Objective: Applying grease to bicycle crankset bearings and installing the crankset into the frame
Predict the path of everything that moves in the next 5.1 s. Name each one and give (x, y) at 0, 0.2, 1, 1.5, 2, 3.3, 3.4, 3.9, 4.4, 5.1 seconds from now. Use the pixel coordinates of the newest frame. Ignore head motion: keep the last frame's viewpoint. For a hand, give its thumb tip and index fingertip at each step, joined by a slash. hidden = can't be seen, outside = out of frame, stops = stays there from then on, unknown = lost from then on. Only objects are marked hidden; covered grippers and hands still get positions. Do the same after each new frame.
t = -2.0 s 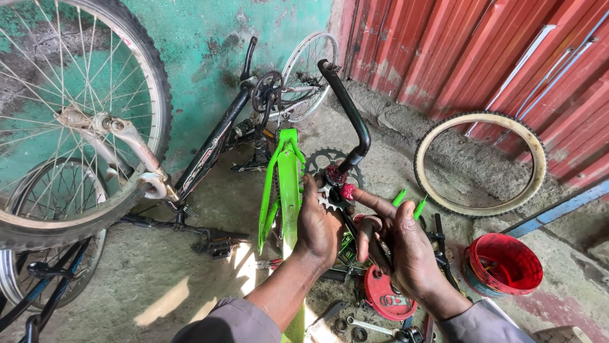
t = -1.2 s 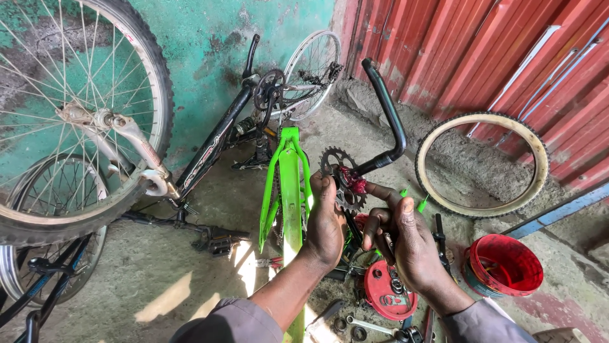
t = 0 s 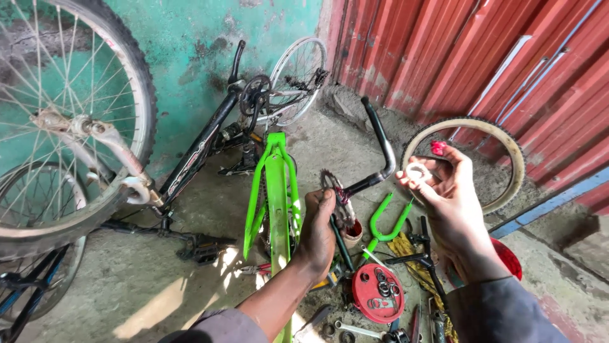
black one-piece crankset with chainring: (348, 192) (353, 197) (374, 212) (351, 192) (353, 192) (334, 182) (332, 186) (333, 189) (329, 185) (354, 210)
metal ball bearing ring: (417, 172) (418, 165) (427, 154) (391, 180) (344, 194) (328, 187) (328, 189) (329, 193) (326, 188) (346, 210)
left hand: (327, 189)/(329, 197) (331, 199)/(338, 206) (351, 211)/(354, 211) (325, 192)/(332, 199) (324, 190)/(335, 198) (300, 180)/(325, 184) (304, 182)/(327, 186) (303, 182)/(326, 189) (298, 180)/(318, 187) (322, 194)/(346, 193)
right hand: (412, 179)/(441, 148) (422, 171)/(439, 140) (437, 158)/(435, 139) (385, 189)/(390, 162) (358, 215)/(373, 160) (361, 223)/(356, 182) (359, 227)/(346, 184) (372, 216)/(368, 170) (370, 219)/(374, 170) (395, 194)/(392, 156)

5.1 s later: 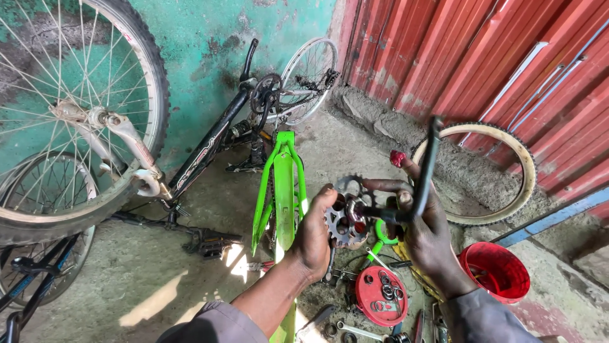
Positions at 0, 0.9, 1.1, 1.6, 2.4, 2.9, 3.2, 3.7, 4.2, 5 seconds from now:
black one-piece crankset with chainring: (363, 210) (355, 197) (348, 192) (349, 195) (357, 208) stops
metal ball bearing ring: (354, 210) (346, 199) (342, 195) (343, 199) (351, 212) (352, 208) stops
left hand: (331, 193)/(354, 192) (313, 187)/(335, 187) (307, 184)/(322, 191) (310, 188)/(327, 195) (345, 201)/(355, 206) (340, 204)/(349, 207) (340, 205)/(348, 207) (340, 205)/(355, 201) (343, 207)/(351, 209) (344, 204)/(358, 201)
right hand: (405, 195)/(403, 157) (399, 198)/(389, 165) (391, 206)/(389, 168) (359, 218)/(388, 163) (356, 224)/(385, 175) (356, 225)/(391, 177) (355, 224)/(387, 177) (356, 226)/(386, 180) (358, 224)/(388, 170) (357, 224)/(386, 173)

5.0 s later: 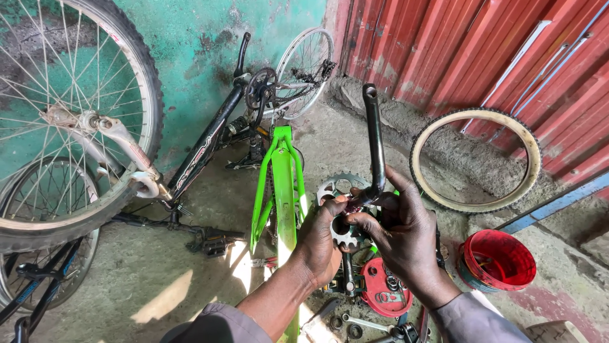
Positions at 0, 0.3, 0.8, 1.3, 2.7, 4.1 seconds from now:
black one-piece crankset with chainring: (355, 204) (350, 203) (358, 204) (346, 191) (342, 190) (354, 196)
metal ball bearing ring: (352, 207) (347, 206) (352, 207) (341, 193) (337, 194) (348, 195)
left hand: (340, 202)/(355, 198) (335, 203)/(348, 197) (339, 203)/(354, 205) (324, 187)/(338, 188) (289, 181)/(323, 172) (319, 187)/(340, 198)
right hand: (353, 222)/(382, 168) (353, 221)/(380, 157) (373, 212)/(392, 157) (370, 212)/(379, 176) (343, 237)/(339, 203) (367, 215)/(353, 182)

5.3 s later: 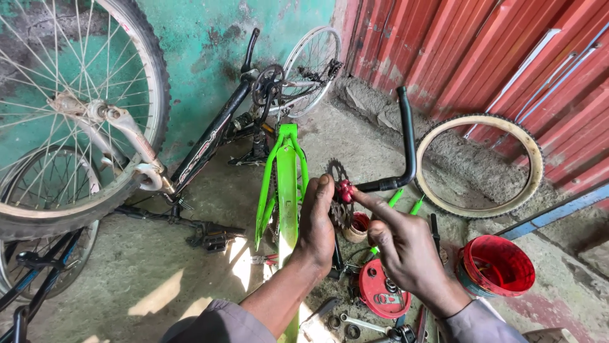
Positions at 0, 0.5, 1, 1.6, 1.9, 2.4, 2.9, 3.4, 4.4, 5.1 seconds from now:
black one-piece crankset with chainring: (354, 190) (348, 187) (347, 200) (347, 204) (344, 202) (342, 200) (339, 198) (338, 197) (344, 199) (361, 212)
metal ball bearing ring: (344, 191) (341, 189) (344, 201) (347, 206) (347, 204) (347, 199) (344, 198) (343, 196) (345, 199) (355, 208)
left hand: (321, 180)/(339, 195) (313, 176)/(329, 179) (312, 174)/(323, 193) (315, 175)/(324, 192) (313, 173)/(321, 193) (309, 173)/(326, 190) (306, 172)/(334, 186) (305, 172)/(324, 188) (308, 174)/(335, 190) (323, 177)/(342, 187)
right hand: (369, 222)/(357, 188) (393, 221)/(372, 202) (404, 195)/(379, 177) (387, 219)/(360, 194) (390, 217)/(369, 188) (384, 228)/(359, 200) (382, 227)/(363, 202) (372, 231)/(355, 206) (369, 221)/(358, 195) (381, 218)/(361, 188)

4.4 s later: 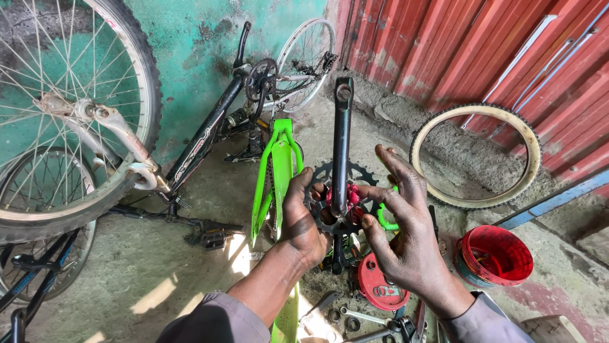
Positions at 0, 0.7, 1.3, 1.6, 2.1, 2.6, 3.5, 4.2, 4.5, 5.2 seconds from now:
black one-piece crankset with chainring: (340, 195) (357, 208) (359, 209) (361, 211) (358, 208) (361, 210) (359, 206) (356, 201) (351, 201) (360, 206)
metal ball bearing ring: (342, 195) (351, 204) (354, 207) (356, 208) (352, 204) (356, 206) (354, 202) (350, 198) (347, 199) (355, 202)
left hand: (303, 171)/(331, 186) (318, 174)/(338, 183) (320, 179)/(344, 178) (324, 179)/(346, 182) (320, 175)/(341, 182) (321, 179)/(341, 176) (322, 177)/(345, 178) (314, 173)/(326, 189) (312, 173)/(326, 186) (318, 177)/(332, 171)
right hand: (364, 218)/(353, 191) (376, 215)/(356, 184) (363, 220)/(346, 195) (376, 212)/(358, 189) (380, 225)/(351, 196) (367, 221)/(347, 194) (394, 216)/(367, 181) (398, 208)/(378, 185) (388, 217)/(367, 195) (398, 204)/(400, 171)

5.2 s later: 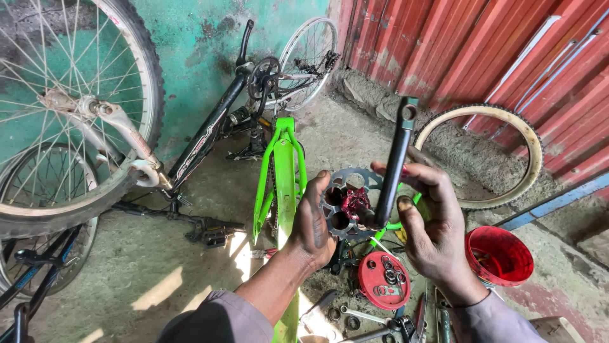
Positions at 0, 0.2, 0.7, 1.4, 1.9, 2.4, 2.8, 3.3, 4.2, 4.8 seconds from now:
black one-piece crankset with chainring: (361, 206) (361, 208) (364, 212) (366, 213) (345, 193) (343, 184) (343, 182) (347, 183) stops
metal ball bearing ring: (356, 202) (356, 204) (360, 209) (363, 209) (344, 192) (340, 186) (341, 183) (344, 186) stops
left hand: (319, 176)/(333, 171) (323, 175)/(348, 180) (339, 172)/(354, 182) (327, 179)/(345, 177) (305, 171)/(331, 185) (296, 172)/(317, 179) (298, 172)/(329, 173) (302, 172)/(334, 172) (313, 170)/(344, 174) (320, 173)/(342, 178)
right hand: (399, 203)/(401, 171) (395, 208)/(397, 173) (387, 203)/(376, 191) (381, 209)/(368, 199) (385, 219)/(360, 189) (362, 221)/(350, 188) (362, 217)/(353, 195) (363, 212)/(359, 191) (371, 214)/(356, 190) (375, 204)/(356, 184)

